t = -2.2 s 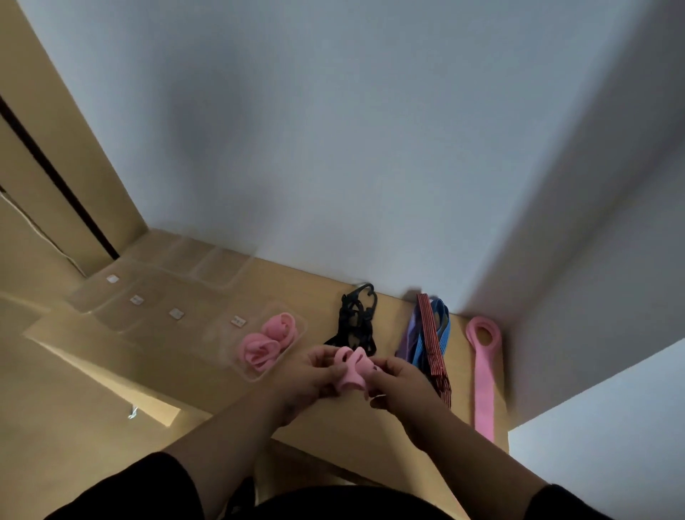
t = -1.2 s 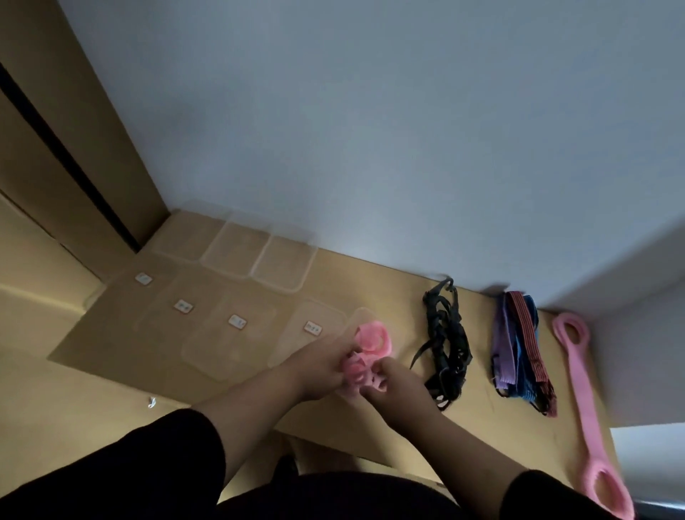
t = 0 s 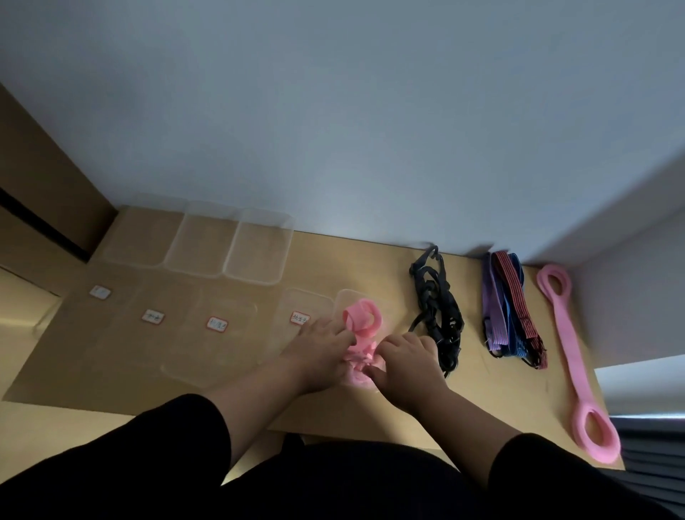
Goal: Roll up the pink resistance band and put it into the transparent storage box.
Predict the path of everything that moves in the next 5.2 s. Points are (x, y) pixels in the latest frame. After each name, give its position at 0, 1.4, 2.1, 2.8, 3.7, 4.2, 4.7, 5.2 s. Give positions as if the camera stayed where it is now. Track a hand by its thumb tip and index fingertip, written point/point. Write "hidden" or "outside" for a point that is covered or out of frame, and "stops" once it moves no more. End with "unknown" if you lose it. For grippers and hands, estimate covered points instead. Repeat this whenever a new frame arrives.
pink resistance band: (360, 365) (361, 358) (361, 358) (361, 358) (361, 358) (361, 358) (361, 358) (356, 351)
transparent lid with label: (298, 325) (299, 336) (305, 325) (361, 334) (361, 338) (358, 339) (358, 337) (365, 329)
left hand: (351, 360)/(351, 342) (260, 418)/(262, 409) (288, 393)/(293, 374) (360, 401)/(371, 372) (356, 382)/(360, 359) (354, 381)/(366, 354) (357, 384)/(370, 353) (363, 374)/(335, 313)
right hand: (362, 364)/(375, 356) (305, 306)/(308, 299) (315, 277)/(309, 277) (352, 316)/(363, 289) (348, 297)/(354, 285) (340, 305)/(346, 275) (354, 299)/(356, 278) (352, 367)/(367, 307)

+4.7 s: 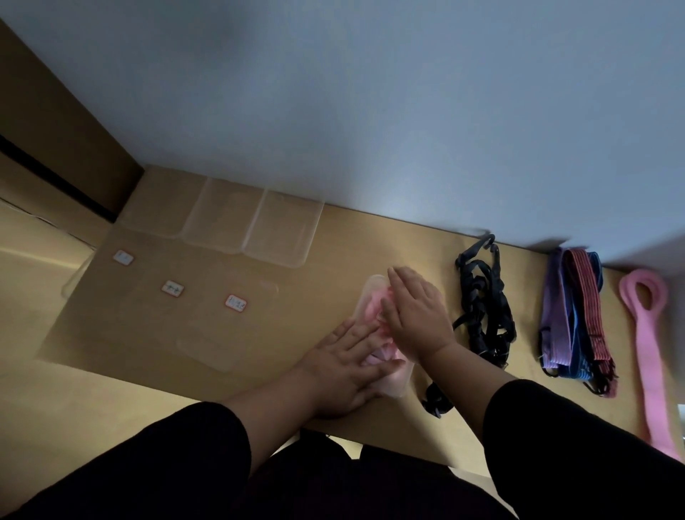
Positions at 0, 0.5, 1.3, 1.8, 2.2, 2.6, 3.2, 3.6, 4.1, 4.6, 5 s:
pink resistance band: (385, 355) (382, 351) (379, 297) (379, 270) (386, 263) stops
transparent storage box: (386, 337) (394, 333) (390, 272) (390, 248) (386, 244) (391, 249) stops
transparent lid with label: (386, 332) (395, 326) (390, 267) (390, 243) (387, 239) (391, 243) stops
transparent storage box: (285, 225) (285, 225) (285, 225) (285, 225) (285, 225) (285, 227) (303, 241) (328, 302) (363, 352) (379, 355) (379, 355)
left hand: (379, 389)/(398, 356) (387, 382)/(362, 307) (377, 304)/(369, 260) (372, 277)/(368, 235) (350, 274)/(343, 233) (274, 267)/(280, 270) (279, 285)/(287, 280) (294, 350)/(297, 350) (327, 408)/(335, 401) (376, 407)/(391, 384) (488, 419)/(509, 384)
right hand: (386, 295)/(390, 267) (375, 372)/(400, 304) (384, 318)/(388, 263) (379, 291)/(388, 240) (367, 284)/(383, 234) (312, 287)/(300, 247) (328, 292)/(324, 287) (358, 364)/(349, 354) (392, 420)/(388, 407) (416, 437)/(421, 395) (512, 465)/(510, 416)

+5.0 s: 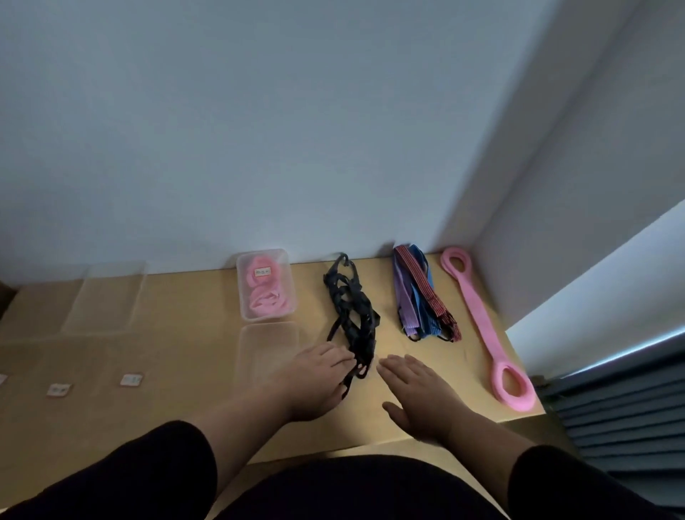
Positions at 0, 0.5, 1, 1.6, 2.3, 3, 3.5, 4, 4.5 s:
pink resistance band: (482, 322) (482, 322) (476, 318) (503, 326) (496, 300) (483, 328) (495, 292) (481, 292) (479, 322)
left hand: (350, 378)/(362, 348) (479, 384)/(481, 361) (496, 388)/(490, 380) (506, 359)/(502, 325) (540, 325)/(537, 321) (529, 308)/(536, 310) (547, 317)/(540, 301) (538, 323)/(530, 311) (567, 325)/(540, 302)
right hand: (389, 413)/(384, 379) (519, 407)/(503, 382) (529, 402)/(515, 382) (559, 348)/(554, 351) (566, 262)/(563, 268) (554, 297)/(539, 308) (571, 259)/(562, 276) (544, 255)/(535, 257) (515, 310)/(502, 305)

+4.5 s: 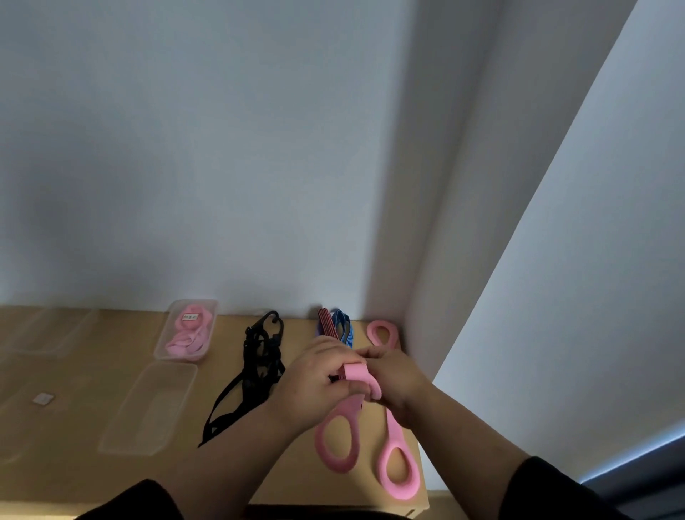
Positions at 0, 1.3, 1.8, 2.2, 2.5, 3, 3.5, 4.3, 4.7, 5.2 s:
pink resistance band: (356, 388) (345, 390) (361, 372) (364, 389) (352, 370) (338, 354) (346, 370) (355, 355) (352, 355) (338, 365)
left hand: (373, 386)/(364, 363) (352, 391)/(353, 369) (356, 403)/(349, 342) (365, 404)/(366, 373) (352, 370)/(349, 349) (331, 353)/(334, 345) (339, 368)/(348, 368) (344, 383)/(343, 388) (332, 371)/(327, 375) (309, 363)/(310, 364)
right hand: (354, 371)/(344, 365) (346, 355)/(345, 357) (367, 340)/(364, 340) (364, 385)/(373, 392) (386, 342)/(375, 369) (371, 370)/(363, 376) (352, 377)/(346, 383) (361, 372)/(350, 367) (357, 363)/(350, 369) (346, 369)/(344, 374)

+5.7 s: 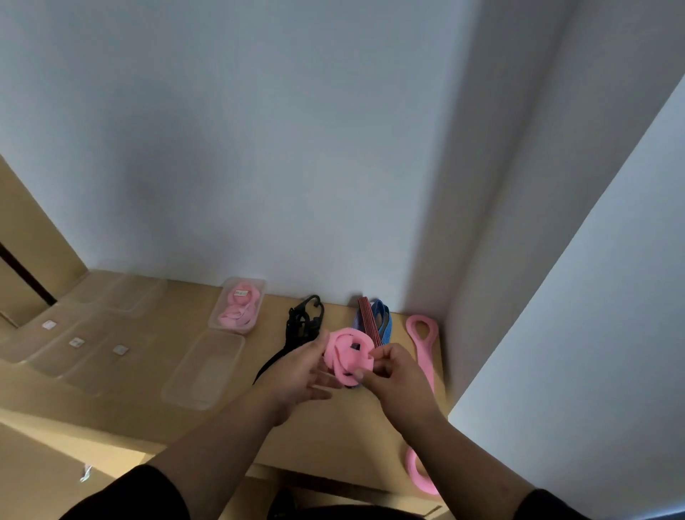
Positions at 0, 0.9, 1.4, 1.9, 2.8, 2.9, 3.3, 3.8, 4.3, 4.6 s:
pink resistance band: (349, 356) (223, 355) (204, 362) (222, 354) (227, 353) (228, 351) (221, 354) stops
pink resistance band: (427, 372) (427, 372) (427, 372) (427, 372) (427, 372) (427, 372) (427, 372) (427, 372) (427, 372) (428, 392)
left hand: (329, 328)/(346, 351) (187, 349)/(208, 337) (164, 347)/(179, 349) (196, 344)/(202, 343) (200, 330)/(215, 332) (200, 331)/(216, 328) (235, 345)/(252, 336) (324, 394)/(338, 376) (394, 440)/(399, 410) (394, 455)/(398, 424)
right hand: (351, 370)/(365, 362) (211, 346)/(212, 332) (193, 351)/(193, 346) (211, 348)/(218, 343) (220, 350)/(235, 333) (221, 350)/(238, 329) (252, 366)/(276, 340) (358, 419)/(376, 393) (433, 492)/(433, 469) (433, 485)/(431, 472)

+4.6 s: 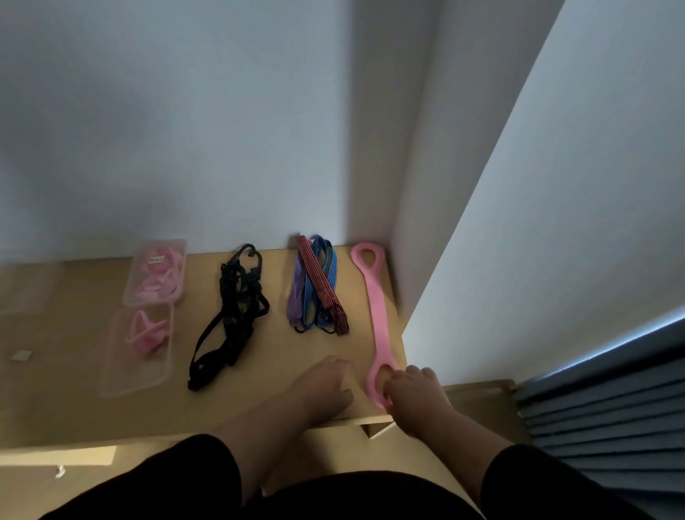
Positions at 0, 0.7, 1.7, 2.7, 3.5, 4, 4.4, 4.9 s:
pink resistance band: (378, 318) (365, 300) (346, 320) (360, 309) (366, 327) (339, 314) (332, 304) (335, 322)
left hand: (350, 388)/(351, 356) (369, 319)/(369, 313) (345, 304)/(349, 300) (361, 343)/(370, 317) (379, 335)/(379, 318) (341, 308)/(338, 291) (324, 290)/(316, 264) (331, 319)/(338, 314)
right hand: (391, 402)/(389, 390) (386, 297)/(375, 291) (348, 267)/(341, 288) (362, 255)/(356, 263) (363, 315)/(365, 317) (348, 313)/(347, 319) (349, 350)/(341, 328) (341, 333)/(344, 320)

